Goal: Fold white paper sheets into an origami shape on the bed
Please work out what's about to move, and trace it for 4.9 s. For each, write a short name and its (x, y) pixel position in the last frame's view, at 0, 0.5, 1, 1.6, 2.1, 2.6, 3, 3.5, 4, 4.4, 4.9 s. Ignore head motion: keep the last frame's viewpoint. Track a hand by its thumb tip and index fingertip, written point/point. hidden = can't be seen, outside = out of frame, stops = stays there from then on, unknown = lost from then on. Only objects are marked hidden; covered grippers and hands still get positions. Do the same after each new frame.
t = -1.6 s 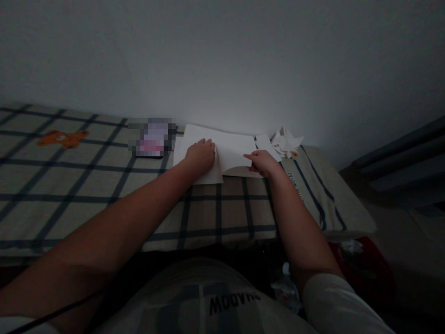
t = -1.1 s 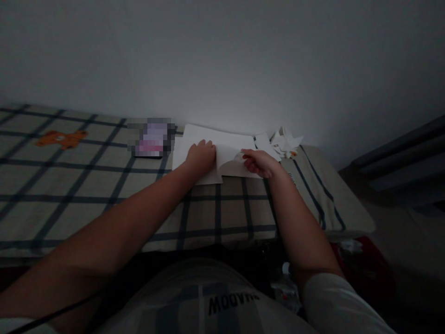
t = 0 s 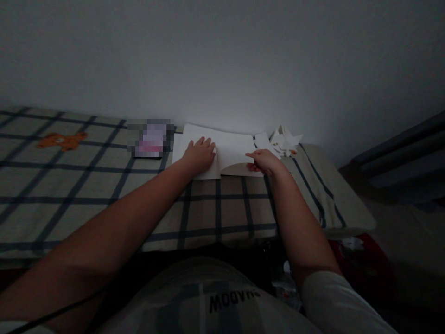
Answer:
left hand: (215, 153)/(215, 145) (216, 153)/(216, 145) (217, 155)/(217, 152) (217, 154)/(216, 149) (216, 154)/(216, 155) (219, 159)/(218, 154) (218, 159)/(218, 153) (219, 159)/(218, 154) (219, 160)/(216, 161) (218, 159)/(216, 158) (216, 157)/(216, 154)

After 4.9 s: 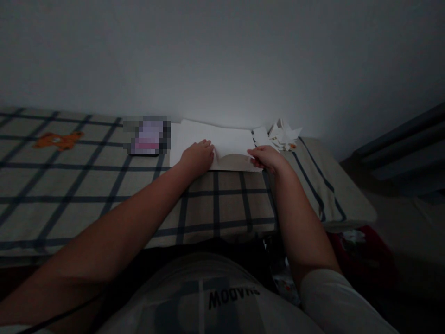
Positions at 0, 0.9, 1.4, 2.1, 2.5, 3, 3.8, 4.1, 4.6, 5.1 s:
white paper sheet: (233, 142) (233, 143) (234, 143) (235, 142) (235, 142) (235, 142) (236, 144) (236, 144) (236, 146) (239, 149)
left hand: (213, 153)/(214, 150) (215, 155)/(213, 157) (215, 156)/(213, 156) (218, 156)/(215, 157) (217, 156)/(217, 156) (217, 156)/(216, 156) stops
right hand: (248, 152)/(252, 158) (248, 153)/(253, 161) (248, 152)/(255, 161) (249, 152)/(254, 159) (250, 152)/(255, 159) (250, 151)/(255, 159) (252, 155)/(258, 160) (252, 153)/(257, 160) (250, 162)/(261, 165) (255, 161)/(265, 163)

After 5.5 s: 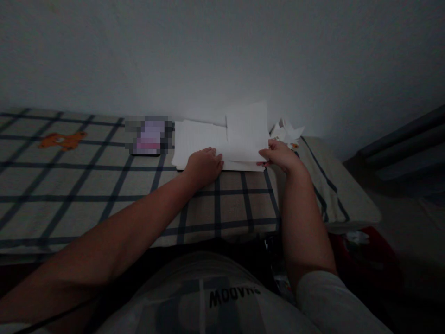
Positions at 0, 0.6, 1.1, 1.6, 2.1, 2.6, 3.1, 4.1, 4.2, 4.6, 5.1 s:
white paper sheet: (247, 133) (247, 117) (236, 117) (221, 130) (216, 138) (217, 136) (208, 130) (206, 124) (206, 124) (204, 121) (210, 126)
open white notebook: (217, 147) (217, 148) (207, 161) stops
left hand: (223, 161)/(219, 160) (234, 172)/(233, 161) (212, 140)/(213, 139) (200, 135)/(198, 136) (197, 134)/(194, 134) (195, 135)/(194, 133) (192, 133)/(191, 130) (193, 138)/(193, 133) (192, 137)/(192, 133) (191, 138)/(191, 135) (189, 135)/(192, 132)
right hand: (259, 154)/(257, 151) (260, 138)/(260, 136) (250, 139)/(251, 138) (240, 143)/(241, 148) (234, 131)/(236, 135) (235, 135)/(237, 135) (215, 154)/(221, 149) (215, 154)/(214, 157) (216, 153)/(214, 155) (219, 147)/(220, 146) (220, 142)/(222, 144)

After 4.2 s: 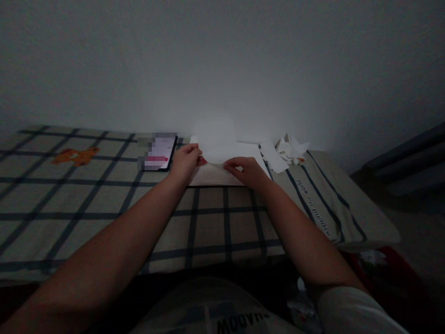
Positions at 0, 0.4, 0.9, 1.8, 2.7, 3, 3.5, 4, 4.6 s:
left hand: (202, 153)/(202, 149) (201, 153)/(201, 151) (199, 151)/(203, 148) (216, 149)/(211, 145) (217, 148)/(215, 149) stops
right hand: (225, 168)/(223, 170) (228, 162)/(229, 161) (230, 158)/(231, 159) (237, 149)/(243, 144) (235, 152)/(236, 154) (235, 153)/(235, 156) stops

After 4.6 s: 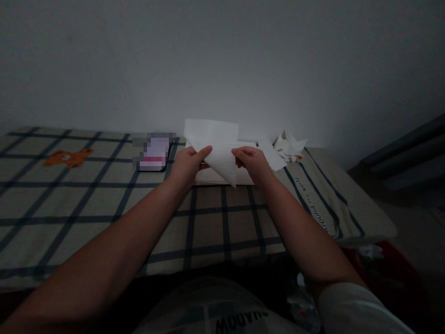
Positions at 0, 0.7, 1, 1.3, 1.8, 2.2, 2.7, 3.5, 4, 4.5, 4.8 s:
white paper sheet: (216, 146) (218, 146) (219, 146) (219, 146) (220, 145) (218, 143) (217, 143) (213, 141) (213, 136) (215, 135) (217, 135)
left hand: (212, 147)/(210, 148) (204, 141)/(199, 149) (198, 138)/(195, 147) (193, 137)/(190, 143) (217, 151)/(213, 157) (217, 153)/(214, 156) (217, 153)/(213, 155) (216, 151)/(213, 156) (220, 158)/(218, 159) (224, 161)/(216, 167) (226, 162)/(220, 166)

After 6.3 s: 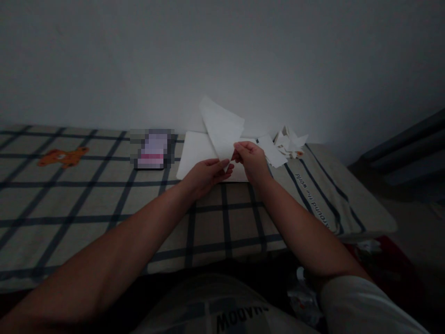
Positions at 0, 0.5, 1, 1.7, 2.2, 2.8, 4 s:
white paper sheet: (223, 129) (228, 125) (228, 123) (220, 125) (216, 128) (213, 128) (215, 142)
left hand: (230, 161)/(231, 164) (230, 162)/(233, 165) (234, 168)/(231, 168) (231, 161)/(225, 169) (228, 159)/(225, 161) (226, 157)/(224, 158) (217, 151)/(216, 148)

